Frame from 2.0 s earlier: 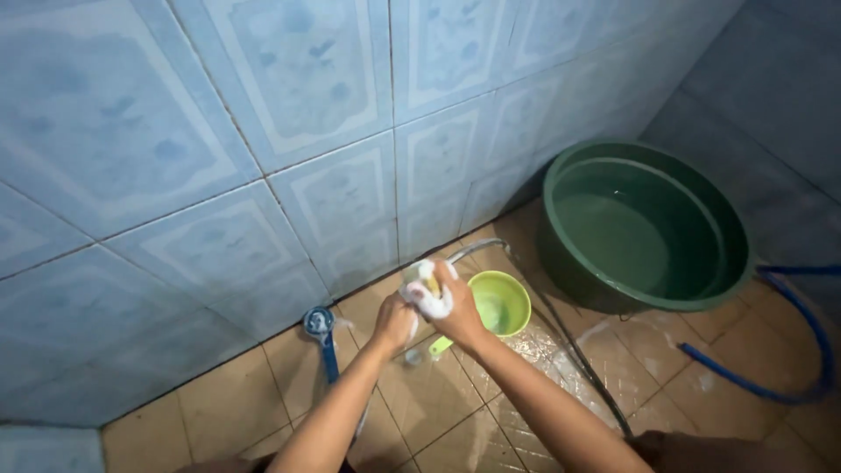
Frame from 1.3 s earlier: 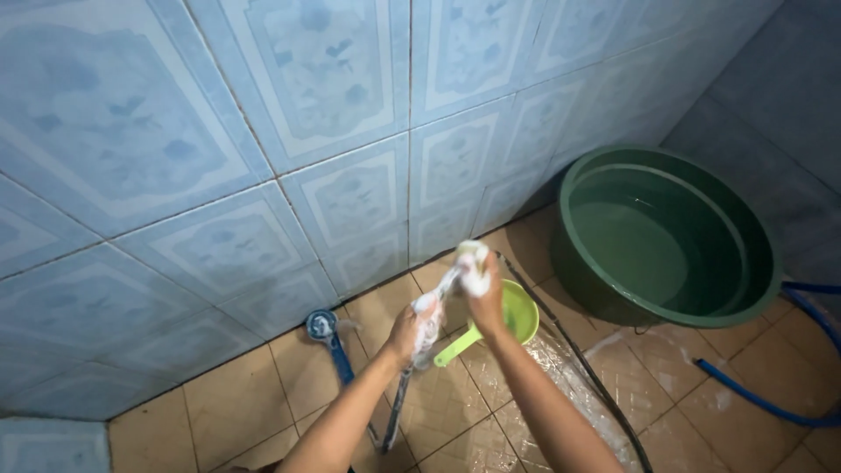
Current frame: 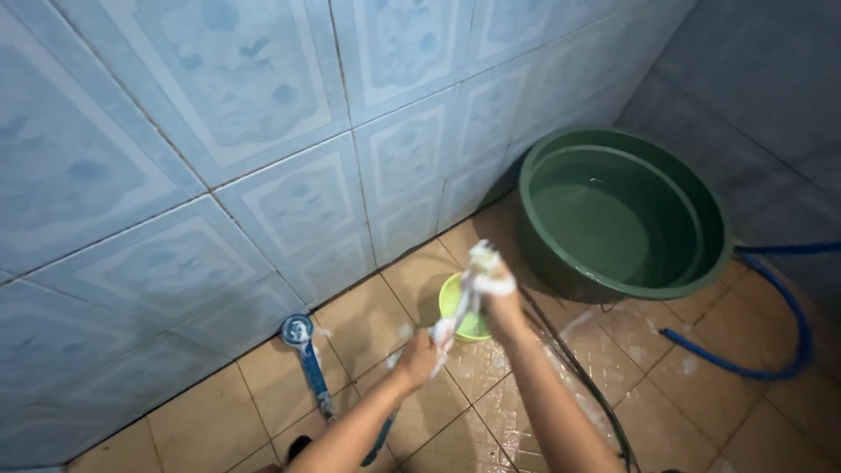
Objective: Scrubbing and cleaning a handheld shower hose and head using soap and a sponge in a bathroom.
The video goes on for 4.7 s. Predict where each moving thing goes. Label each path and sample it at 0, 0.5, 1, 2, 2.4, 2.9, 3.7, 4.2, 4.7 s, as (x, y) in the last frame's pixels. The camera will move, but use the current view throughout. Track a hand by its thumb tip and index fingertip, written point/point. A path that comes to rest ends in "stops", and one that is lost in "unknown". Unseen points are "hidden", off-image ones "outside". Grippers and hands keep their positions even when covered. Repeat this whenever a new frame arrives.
metal shower hose with blue head: (461, 307) (472, 303) (469, 305) (471, 311) (477, 342) (508, 343) (435, 263) (457, 274) (466, 271)
soapy yellow sponge: (486, 260) (502, 244) (497, 260) (496, 282) (504, 297) (555, 269) (478, 259) (511, 266) (502, 267)
left hand: (452, 337)/(448, 346) (458, 336)/(460, 346) (451, 338)/(452, 348) (453, 343)/(462, 334) (476, 360)/(483, 364) (477, 390)/(490, 385) (410, 283)/(408, 274) (430, 294)/(434, 278) (446, 284)/(446, 271)
right hand: (474, 280)/(473, 254) (483, 250)/(491, 234) (479, 265)/(483, 252) (474, 287)/(483, 271) (481, 302)/(490, 286) (540, 261)/(543, 255) (458, 253)/(476, 252) (503, 257)/(506, 255) (492, 263)/(501, 250)

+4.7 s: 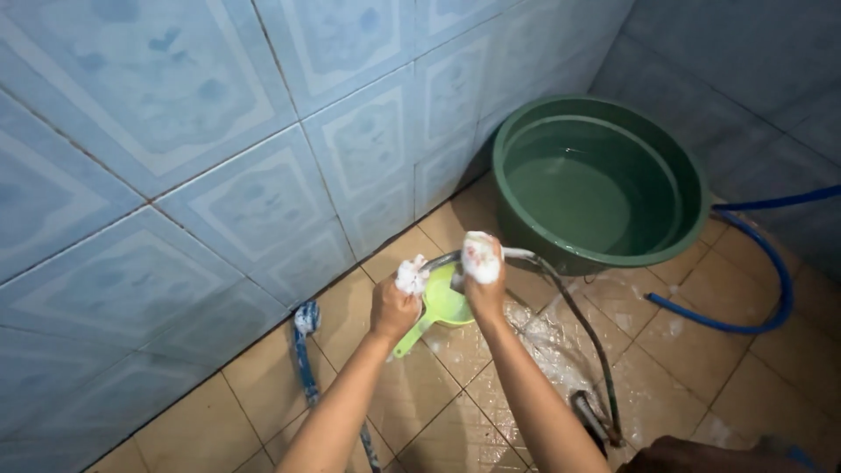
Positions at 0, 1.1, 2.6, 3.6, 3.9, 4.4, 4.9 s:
metal shower hose with blue head: (442, 260) (380, 216) (394, 307) (472, 282) (469, 287) (463, 296) (425, 354)
soapy yellow sponge: (478, 252) (467, 209) (545, 290) (568, 278) (587, 307) (565, 299) (549, 310)
left hand: (422, 275)/(422, 262) (330, 267)/(330, 250) (462, 305)/(462, 298) (459, 291)/(463, 276) (462, 288)/(462, 279) (457, 298)/(455, 292) (403, 363)/(404, 362)
right hand: (468, 249)/(476, 235) (449, 213)/(461, 196) (528, 287)/(537, 287) (541, 282)/(544, 277) (569, 313)/(579, 313) (531, 320)/(537, 312) (524, 332)/(549, 327)

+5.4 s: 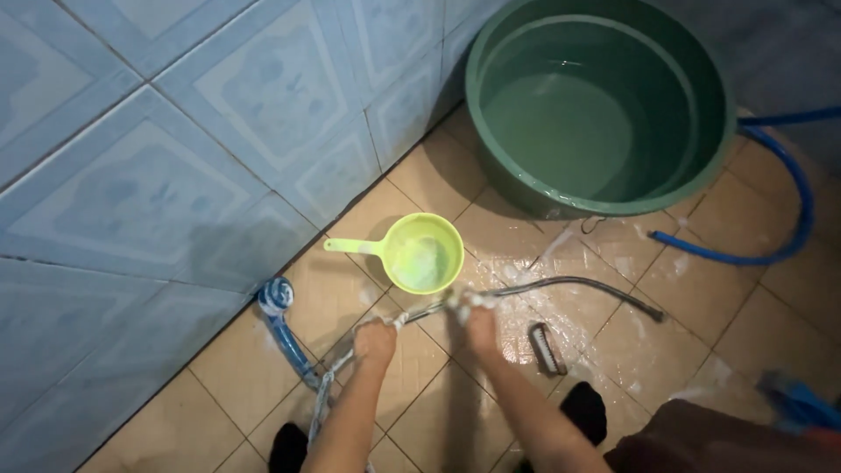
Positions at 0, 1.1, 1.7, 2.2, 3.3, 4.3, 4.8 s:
soapy yellow sponge: (469, 302) (593, 281) (481, 291) (480, 252) stops
small scrub brush: (547, 349) (547, 349) (547, 349) (533, 325) (562, 283) (485, 290) (515, 279)
right hand: (469, 302)/(461, 300) (582, 279)/(592, 280) (500, 288)/(494, 283) (516, 325)/(548, 315) (535, 284)/(547, 280) (488, 297)/(484, 305) (522, 291)/(521, 291)

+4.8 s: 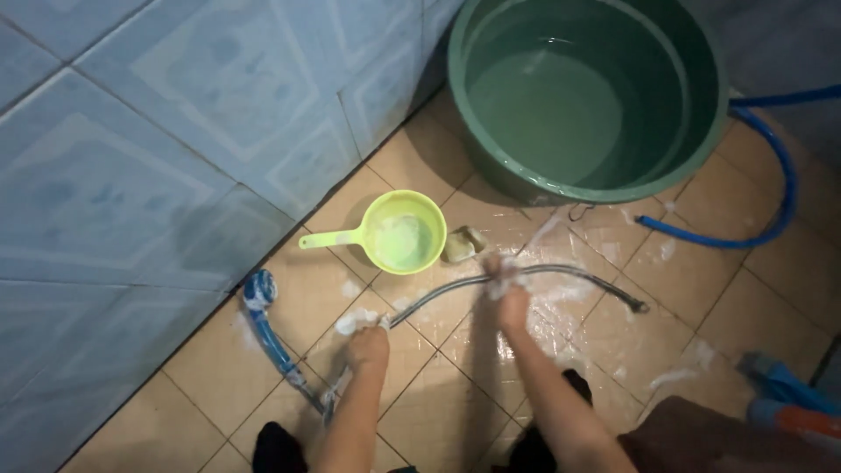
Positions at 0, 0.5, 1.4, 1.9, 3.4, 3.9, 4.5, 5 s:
metal shower hose with blue head: (401, 315) (401, 322) (400, 319) (403, 323) (400, 313) (426, 330) (508, 342) (463, 338)
small scrub brush: (499, 275) (604, 284) (490, 283) (540, 273) (587, 292) (563, 292) (628, 294) (512, 316)
left hand: (377, 334)/(376, 340) (377, 336)/(375, 342) (379, 333)/(376, 342) (377, 339)/(376, 342) (376, 332)/(374, 325) (396, 348)/(400, 334) (493, 377)/(494, 379) (459, 340)/(458, 330)
right hand: (506, 286)/(506, 286) (597, 283)/(600, 284) (501, 296)/(496, 300) (531, 282)/(543, 277) (589, 297)/(585, 293) (577, 273)/(572, 279) (692, 299)/(649, 292) (518, 318)/(516, 310)

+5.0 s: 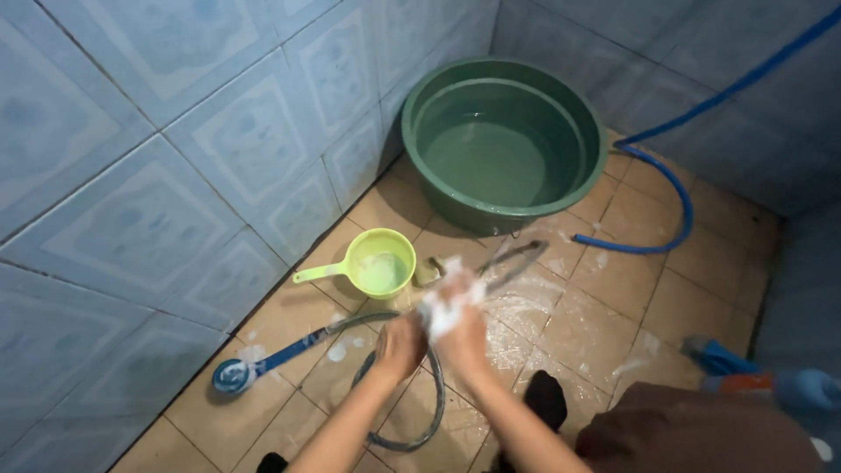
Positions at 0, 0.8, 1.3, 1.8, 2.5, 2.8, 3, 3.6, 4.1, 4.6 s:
metal shower hose with blue head: (420, 315) (425, 320) (418, 331) (402, 366) (407, 360) (406, 357) (405, 356) (403, 352) (398, 350) (396, 347)
small scrub brush: (453, 289) (454, 306) (448, 309) (426, 360) (456, 340) (506, 316) (545, 299) (559, 308) (510, 317) (429, 338)
left hand: (421, 325)/(421, 319) (402, 342)/(407, 326) (384, 350)/(394, 336) (380, 380)/(382, 380) (377, 376)/(377, 378) (376, 375)/(378, 373) (376, 375)/(376, 375) (374, 367)/(369, 367) stops
right hand: (451, 281)/(454, 281) (442, 304)/(448, 282) (443, 307)/(442, 301) (423, 356)/(420, 345) (456, 335)/(459, 317) (503, 312)/(505, 317) (536, 296)/(546, 282) (548, 305)/(557, 296) (508, 310)/(507, 314) (429, 328)/(425, 324)

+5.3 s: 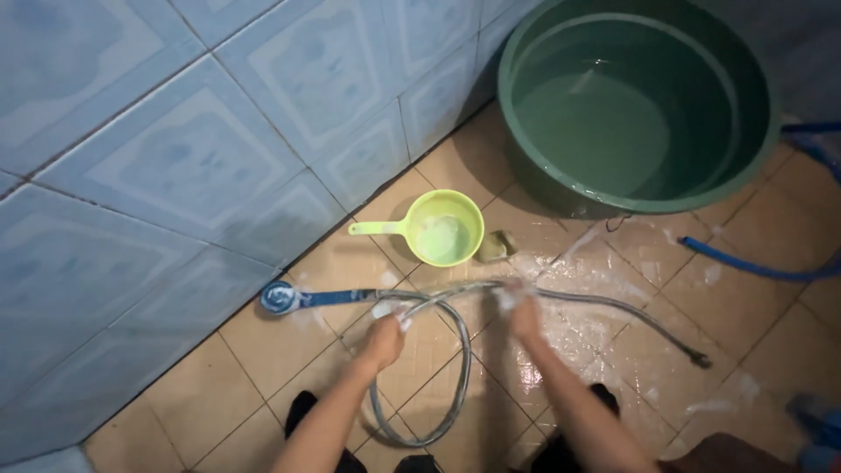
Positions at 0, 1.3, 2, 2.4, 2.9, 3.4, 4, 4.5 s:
metal shower hose with blue head: (423, 306) (461, 298) (457, 275) (455, 275) (423, 286) (458, 283) (461, 294) (428, 325)
small scrub brush: (510, 296) (507, 282) (509, 250) (505, 250) (442, 293) (555, 229) (591, 234) (454, 304)
left hand: (404, 326)/(405, 314) (434, 327)/(441, 300) (432, 299)/(438, 276) (432, 299)/(435, 280) (423, 303)/(439, 286) (430, 319)/(443, 293) (433, 335)/(436, 317) (427, 318)/(440, 311)
right hand: (504, 298)/(503, 283) (494, 274)/(502, 266) (491, 243)/(504, 223) (492, 250)/(487, 240) (427, 301)/(433, 261) (540, 219)/(550, 209) (577, 210)/(583, 210) (450, 295)/(450, 271)

